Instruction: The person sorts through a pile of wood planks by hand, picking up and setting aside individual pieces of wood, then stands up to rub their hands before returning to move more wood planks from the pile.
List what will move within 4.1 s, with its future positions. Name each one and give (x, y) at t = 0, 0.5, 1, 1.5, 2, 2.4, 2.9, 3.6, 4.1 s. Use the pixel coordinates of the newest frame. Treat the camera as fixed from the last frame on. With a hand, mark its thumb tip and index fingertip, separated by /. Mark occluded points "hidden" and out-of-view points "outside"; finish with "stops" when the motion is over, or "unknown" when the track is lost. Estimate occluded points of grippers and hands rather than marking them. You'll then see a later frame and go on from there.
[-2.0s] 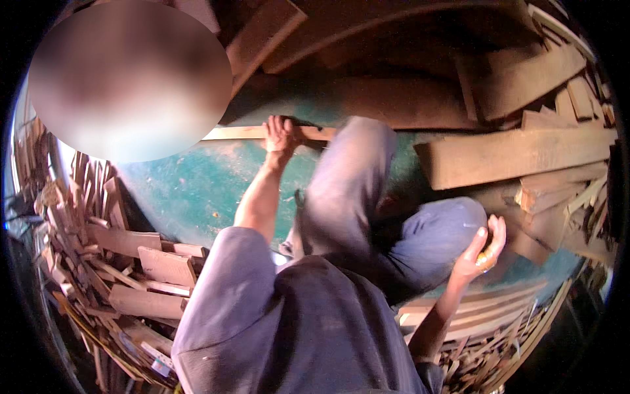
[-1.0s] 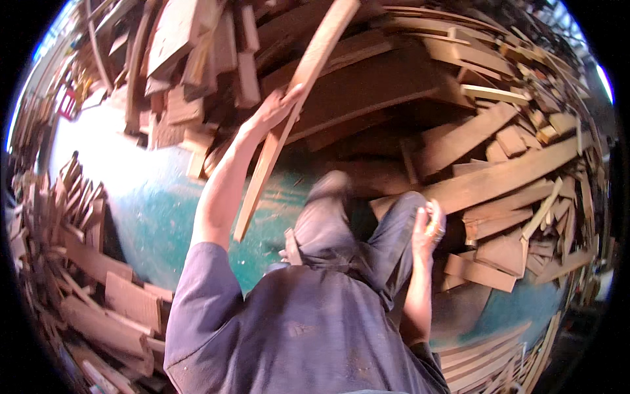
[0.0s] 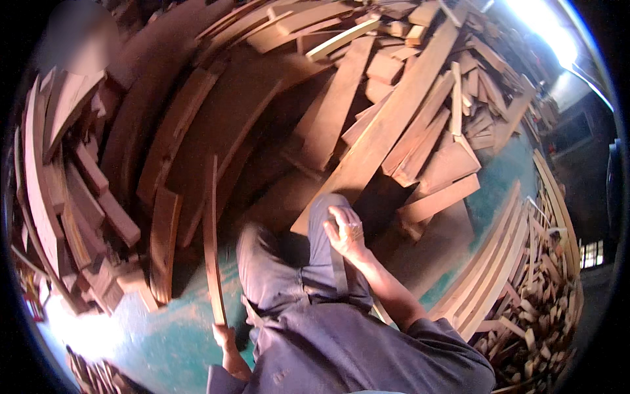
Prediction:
long thin wood strip: (212, 241) (205, 229) (292, 81) hidden hidden hidden hidden hidden hidden
short brown plank: (164, 244) (164, 244) (164, 244) (164, 244) (164, 238) (163, 237) (201, 279) (278, 47) hidden
left hand: (233, 325)/(214, 319) (226, 321)/(218, 323) (249, 91)/(237, 84) (222, 216)/(209, 205) (186, 248)/(164, 236) (178, 246)/(154, 226) (212, 285)/(193, 274) (280, 41)/(262, 12) (348, 202)/(342, 179)
right hand: (326, 221)/(332, 206) (326, 224)/(333, 209) (326, 222)/(330, 209) (329, 222)/(332, 209) (339, 220)/(341, 208) (344, 219)/(345, 207) (333, 227)/(336, 214) (323, 226)/(329, 213) (335, 224)/(339, 212)

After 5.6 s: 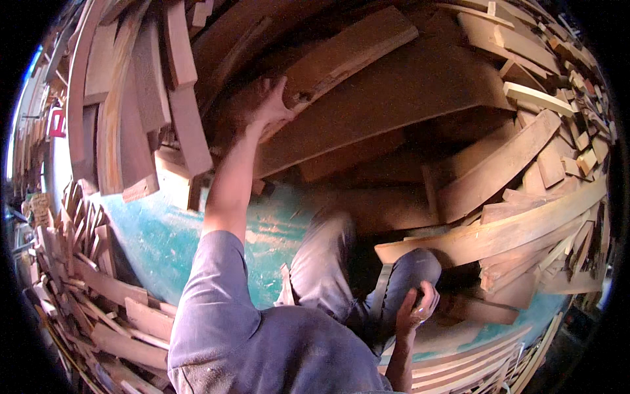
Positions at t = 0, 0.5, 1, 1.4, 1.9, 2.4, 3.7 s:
thick plank with a knotted edge: (325, 65) (335, 133) (357, 116) (357, 116) (357, 116) (357, 116) (330, 140)
narrow squared wood batten: (232, 61) (232, 61) (231, 53) (236, 62) (306, 132) (322, 191) hidden
left hand: (294, 113)/(286, 76) (291, 159)/(271, 131) (215, 76)/(203, 66) (236, 81)/(222, 79) (280, 120)/(312, 121) (303, 212)/(305, 185) (372, 165)/(368, 133)

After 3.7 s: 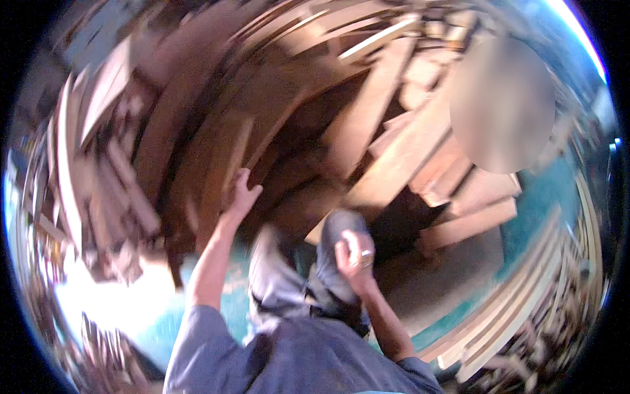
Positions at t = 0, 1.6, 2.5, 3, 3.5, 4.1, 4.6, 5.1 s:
thick plank with a knotted edge: (224, 179) (229, 193) (245, 202) (226, 191) (223, 135) hidden hidden hidden
long pale plank: (399, 158) (399, 158) (399, 158) (399, 158) (399, 158) (399, 158) (420, 149) (392, 138)
left hand: (265, 181)/(252, 164) (230, 260)/(218, 249) (251, 273)/(246, 270) (207, 263)/(212, 254) (174, 240)/(183, 225) (319, 197)/(304, 185) (333, 231)/(323, 229) (314, 204)/(300, 200)
right hand: (345, 240)/(349, 233) (357, 237)/(360, 227) (356, 238)/(360, 229) (350, 239)/(355, 231) (349, 243)/(354, 234) (344, 242)/(350, 231) (356, 258)/(364, 247) (358, 251)/(365, 241)

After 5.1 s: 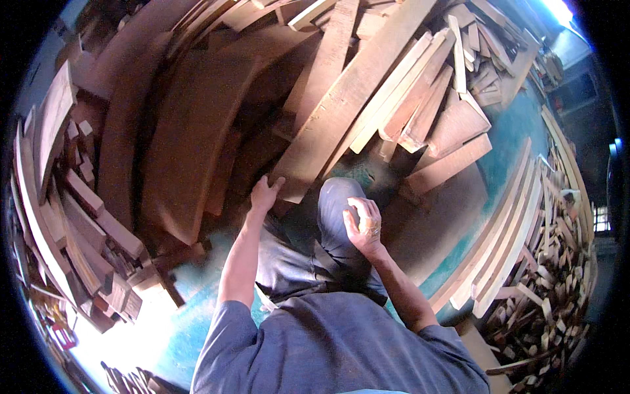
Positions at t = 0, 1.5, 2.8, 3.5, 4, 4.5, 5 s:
wide dark wood slab: (195, 138) (198, 143) (142, 141) (129, 144) (126, 149) (131, 121) (131, 121)
small reddish board: hidden hidden (208, 166) (208, 166) (208, 166) (209, 169) (224, 190)
left hand: (285, 177)/(269, 178) (196, 231)/(202, 226) (130, 164)/(129, 169) (116, 155)/(115, 159) (126, 165)/(122, 170) (206, 207)/(195, 198) (228, 226)/(218, 226)
right hand: (346, 211)/(351, 199) (342, 197)/(342, 186) (335, 197)/(336, 186) (337, 197)/(339, 187) (335, 197)/(336, 186) (328, 199)/(328, 189) (334, 200)/(335, 188)

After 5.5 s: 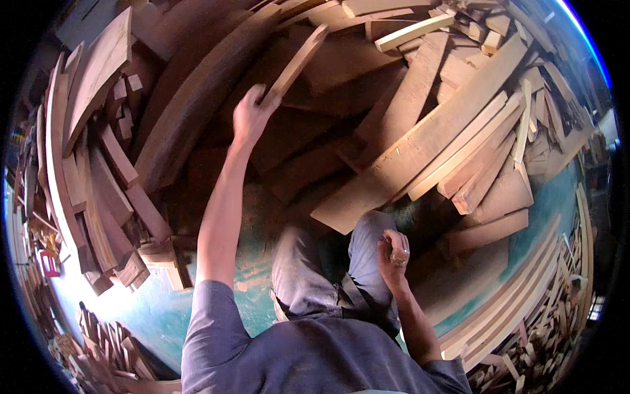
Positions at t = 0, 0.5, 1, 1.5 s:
flat rectangular board: (245, 87) (249, 79) (258, 79) (255, 166)
left hand: (279, 97)/(264, 86) (242, 129)/(233, 119) (244, 118)/(240, 113) (237, 199)/(232, 195)
right hand: (381, 239)/(387, 231) (388, 253)/(391, 244) (391, 256)/(395, 246) (389, 242)/(394, 234)

